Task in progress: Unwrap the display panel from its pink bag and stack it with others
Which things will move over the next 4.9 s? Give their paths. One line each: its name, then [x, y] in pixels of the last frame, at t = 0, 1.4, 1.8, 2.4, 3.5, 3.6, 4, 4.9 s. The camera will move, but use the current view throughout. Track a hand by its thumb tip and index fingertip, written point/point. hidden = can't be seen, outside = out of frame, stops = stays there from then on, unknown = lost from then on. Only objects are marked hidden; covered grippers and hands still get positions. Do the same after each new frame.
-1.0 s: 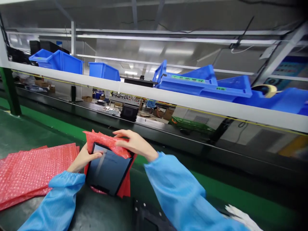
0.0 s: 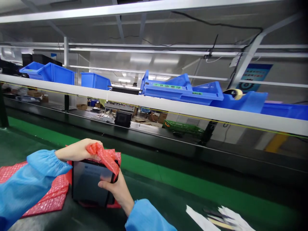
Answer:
stack of black display panels: [92, 184] [95, 178] [99, 172] [97, 172] [85, 173] [85, 173] [84, 174] [87, 173]
bunch of pink bubble bags: [102, 160] [97, 124] [59, 180] outside hidden hidden hidden hidden
left hand: [101, 158]/[101, 156] [80, 106]/[86, 103] unknown
right hand: [100, 184]/[110, 160] [104, 172]/[109, 163] [103, 172]/[106, 169] [104, 168]/[106, 163] [89, 208]/[103, 184] [87, 211]/[102, 186] [91, 219]/[97, 194] [113, 169]/[113, 171]

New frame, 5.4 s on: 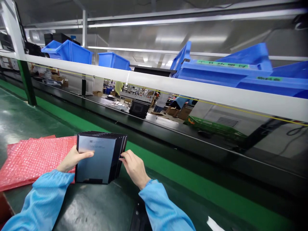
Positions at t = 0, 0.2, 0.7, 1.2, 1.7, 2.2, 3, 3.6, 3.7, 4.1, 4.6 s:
right hand: [122, 157]/[122, 157] [122, 157]/[122, 157] [125, 166]/[126, 169] [123, 157]/[121, 155] [125, 160]/[123, 163] [120, 158]/[118, 156] [125, 168]/[123, 171] [118, 159]/[115, 157] [118, 159]/[115, 158] [119, 161]/[115, 163] [117, 160]/[114, 160]

